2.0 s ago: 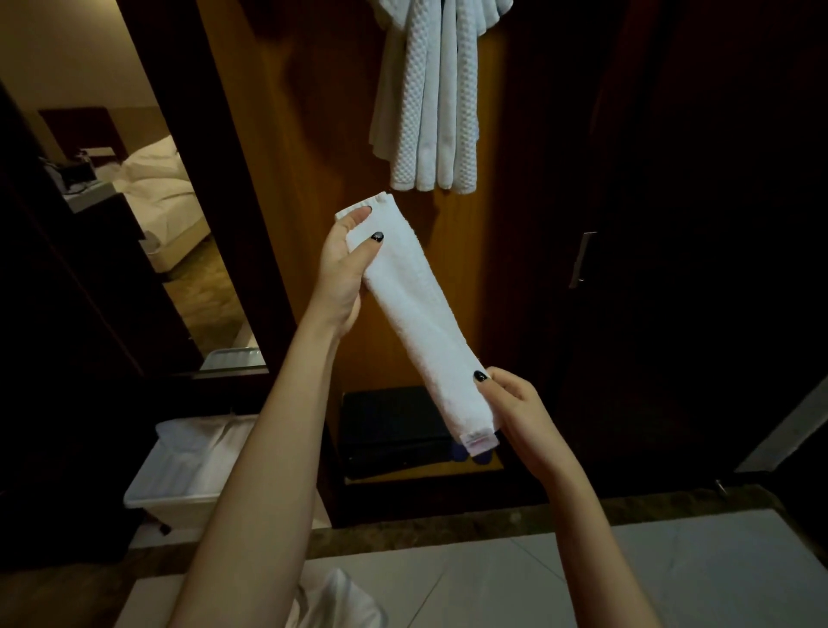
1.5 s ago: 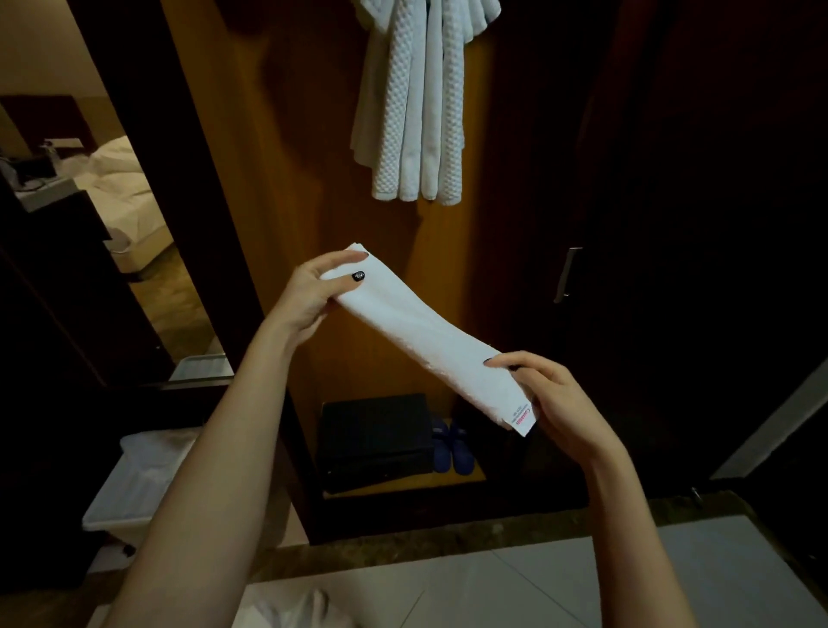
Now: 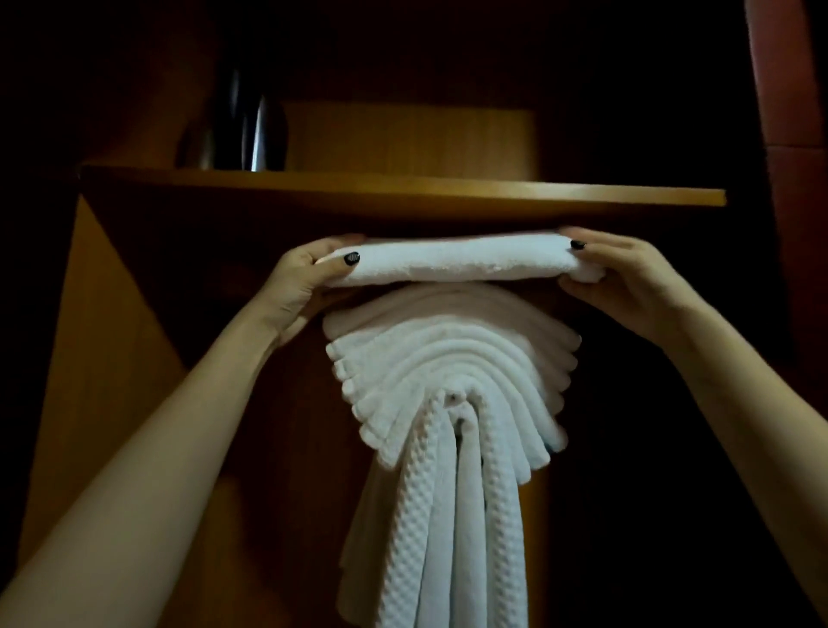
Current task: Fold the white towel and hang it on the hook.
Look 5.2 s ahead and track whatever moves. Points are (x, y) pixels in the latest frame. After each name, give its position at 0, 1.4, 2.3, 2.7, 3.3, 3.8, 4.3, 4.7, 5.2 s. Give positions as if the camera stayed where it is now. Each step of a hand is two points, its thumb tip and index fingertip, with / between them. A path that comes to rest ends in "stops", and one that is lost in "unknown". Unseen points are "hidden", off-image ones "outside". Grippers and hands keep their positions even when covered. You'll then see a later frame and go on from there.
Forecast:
small white towel: (455, 258) (450, 286) (468, 299) hidden hidden hidden hidden hidden hidden
left hand: (356, 257)/(366, 245) (409, 265)/(393, 309) (273, 557)/(302, 462) unknown
right hand: (570, 248)/(557, 231) (473, 254)/(463, 314) (463, 556)/(443, 465) unknown

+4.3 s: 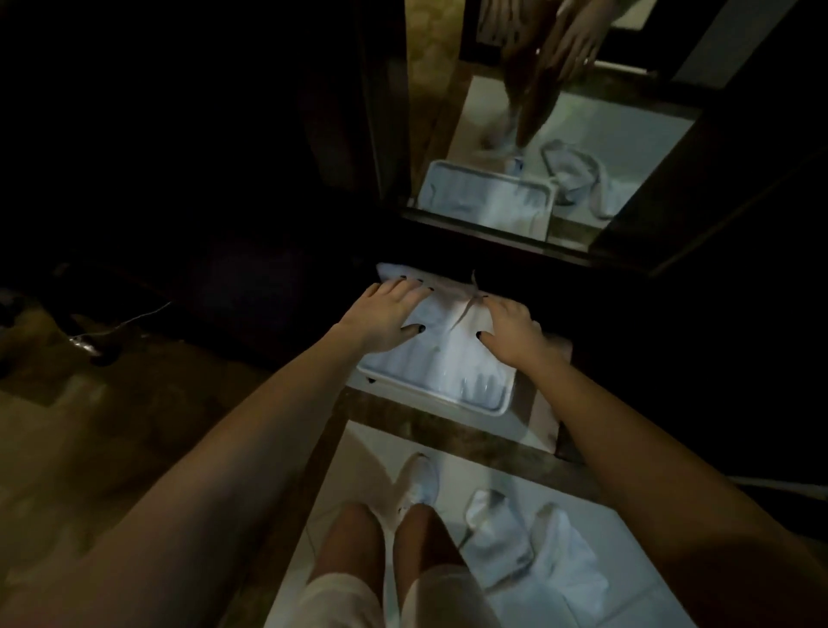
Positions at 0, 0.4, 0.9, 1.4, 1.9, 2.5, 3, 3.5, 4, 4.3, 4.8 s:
small white towel: (437, 298) (437, 298) (422, 302) (432, 277) (470, 240) (629, 540) outside hidden hidden hidden hidden
left hand: (423, 324)/(427, 283) (424, 326)/(428, 303) (423, 333)/(418, 328) (443, 253)/(433, 249) (483, 144)/(473, 166) (758, 461)/(683, 437) unknown
right hand: (479, 333)/(486, 295) (454, 317)/(464, 301) (454, 320)/(458, 309) (458, 269)/(465, 249) (522, 144)/(516, 153) outside unknown

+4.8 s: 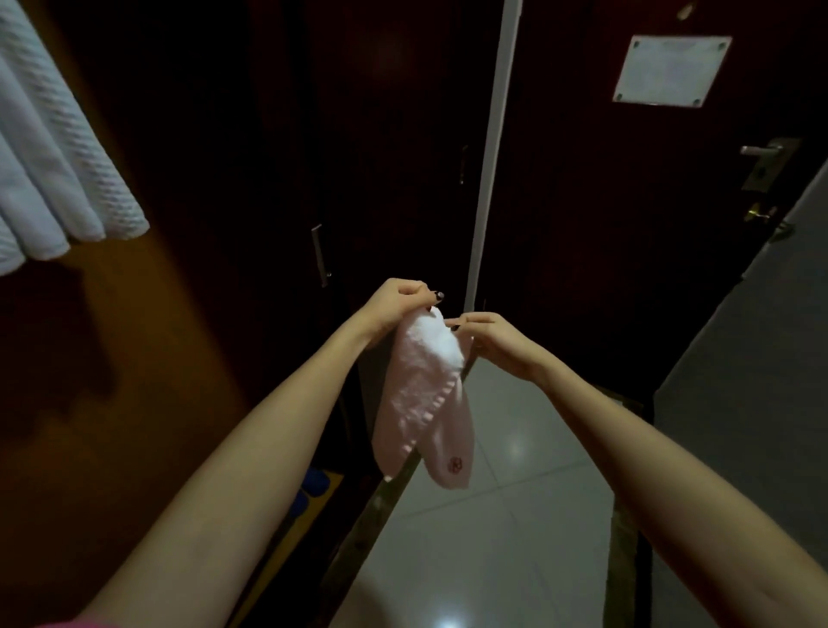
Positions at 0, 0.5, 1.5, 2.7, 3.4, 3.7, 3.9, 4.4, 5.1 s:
small white towel: (426, 394) (420, 314) (266, 319) (253, 303) (223, 303) (195, 303) (184, 314) (206, 322) (198, 319)
left hand: (438, 300)/(420, 314) (388, 251)/(384, 250) (223, 250)/(208, 250) (209, 247)/(188, 261) (124, 249)/(112, 257) (79, 235)/(54, 233) (66, 248)/(60, 234) (140, 257)/(140, 259) (142, 231)/(142, 239)
right hand: (455, 336)/(450, 343) (407, 270)/(419, 280) (272, 275)/(282, 283) (260, 254)/(276, 249) (215, 217)/(230, 222) (186, 208)/(188, 195) (173, 213)/(173, 216) (165, 240)/(165, 242) (182, 242)/(189, 245)

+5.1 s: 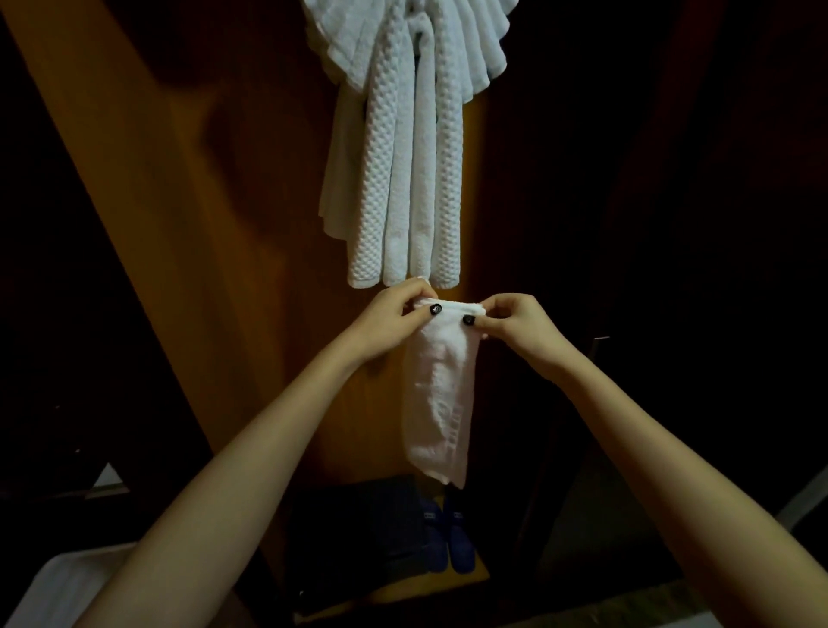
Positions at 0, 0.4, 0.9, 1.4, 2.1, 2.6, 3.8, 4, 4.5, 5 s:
small white towel: (440, 388) (443, 389) (435, 386) (449, 337) (429, 305) (439, 321) (420, 362) (410, 361) (394, 354) (407, 284)
left hand: (442, 304)/(439, 309) (439, 309)/(415, 307) (428, 295)/(426, 272) (408, 257)/(415, 238) (372, 248)/(369, 223) (362, 269)/(359, 255) (399, 255)/(409, 254) (378, 267)/(384, 254) (342, 279)/(340, 260) (320, 254)/(310, 224)
right hand: (465, 319)/(469, 324) (448, 303)/(440, 305) (443, 289)/(452, 304) (475, 300)/(469, 316) (493, 370)/(503, 377) (529, 339)/(533, 361) (462, 453)/(461, 459) (459, 449)/(450, 454) (448, 429)/(466, 436) (496, 315)/(490, 321)

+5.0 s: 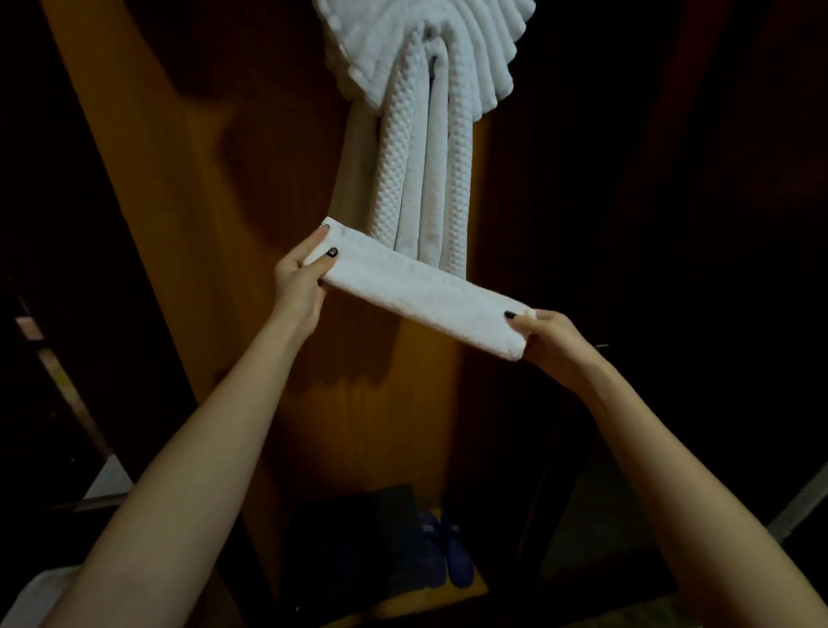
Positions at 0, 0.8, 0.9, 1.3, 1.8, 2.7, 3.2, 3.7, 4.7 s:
small white towel: (419, 291) (418, 12) outside outside outside outside outside outside outside
left hand: (337, 261)/(327, 233) (300, 6)/outside outside outside outside outside outside outside outside
right hand: (504, 322)/(498, 327) (547, 31)/outside outside outside outside outside outside outside outside

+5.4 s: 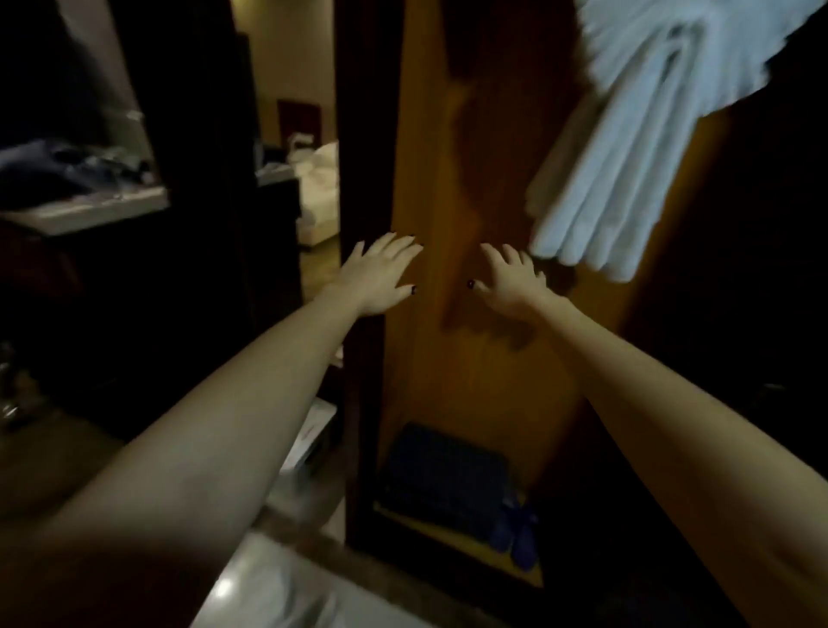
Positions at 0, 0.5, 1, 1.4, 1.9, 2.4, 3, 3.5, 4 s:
large white textured towel: (291, 602) (291, 602) (291, 602) (291, 602) (262, 620) (249, 605) (234, 519) (280, 471) (413, 514)
left hand: (415, 286)/(419, 243) (250, 511)/(257, 473) (222, 569)/(223, 543) (254, 615)/(248, 598) (268, 626)/(264, 619) (246, 597)/(245, 603) (233, 485)/(211, 489) (275, 443)/(262, 451) (413, 461)/(412, 457)
right hand: (472, 282)/(485, 243) (303, 492)/(313, 461) (264, 550)/(268, 529) (282, 596)/(284, 581) (275, 609)/(279, 611) (265, 566)/(268, 568) (261, 455)/(267, 462) (313, 391)/(310, 401) (444, 379)/(441, 391)

